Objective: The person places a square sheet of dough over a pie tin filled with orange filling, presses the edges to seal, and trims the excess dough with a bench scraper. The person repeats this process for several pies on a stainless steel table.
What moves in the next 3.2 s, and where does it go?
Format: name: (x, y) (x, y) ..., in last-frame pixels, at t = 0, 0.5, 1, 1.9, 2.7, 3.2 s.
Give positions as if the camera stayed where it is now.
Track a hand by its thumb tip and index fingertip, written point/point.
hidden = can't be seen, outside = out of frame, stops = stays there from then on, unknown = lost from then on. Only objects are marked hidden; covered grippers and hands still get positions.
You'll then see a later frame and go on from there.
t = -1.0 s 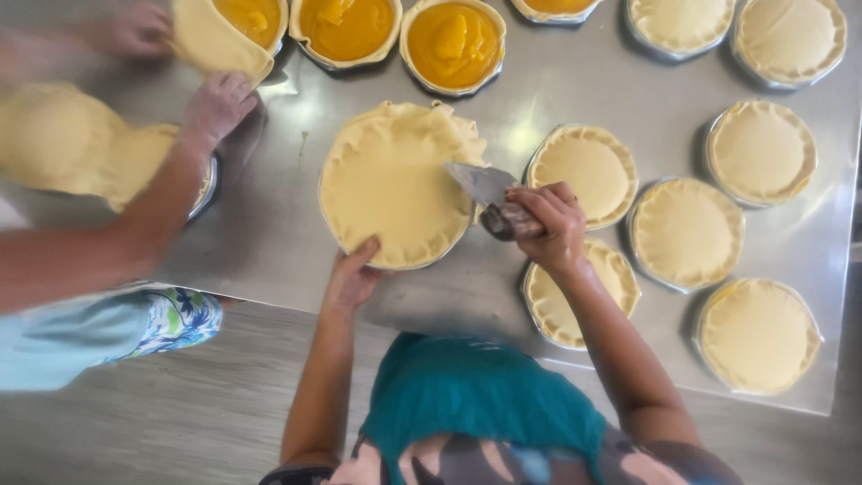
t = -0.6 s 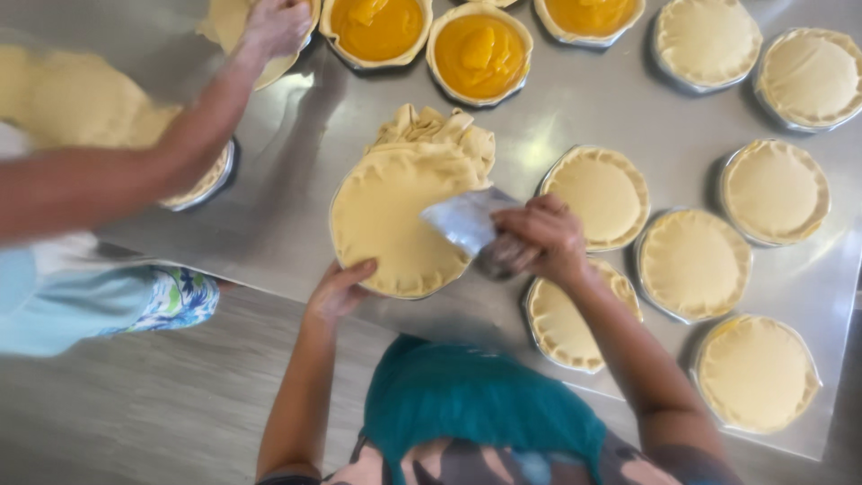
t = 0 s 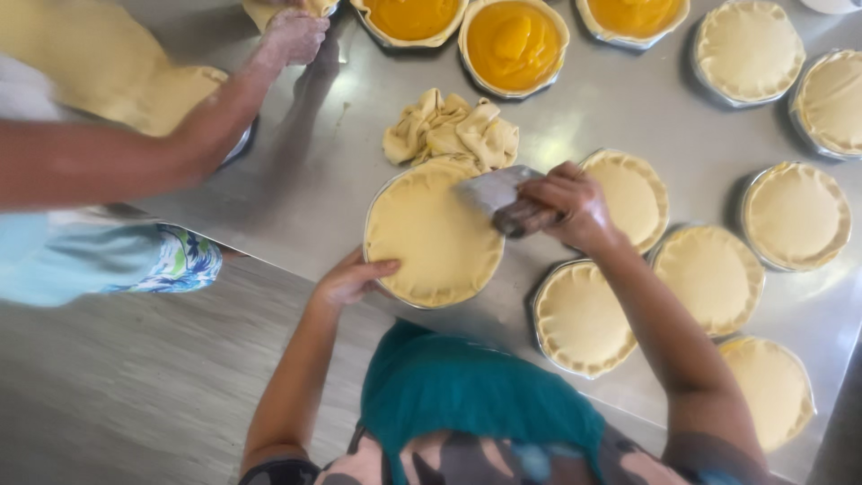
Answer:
dough-covered pie with crimped edge: (434, 236) (443, 243) (462, 262) (626, 172) (731, 143) (731, 143)
metal bench scraper with wooden handle: (504, 199) (475, 195) (505, 193) (823, 411) outside (641, 88)
left hand: (395, 270)/(402, 246) (401, 266)/(407, 241) (415, 275)/(427, 246) (594, 183)/(593, 177) (714, 211)/(702, 203) (537, 271)/(536, 258)
right hand: (514, 225)/(516, 205) (492, 213)/(491, 189) (524, 201)/(510, 181) (793, 430)/(799, 424) outside (653, 88)/(685, 69)

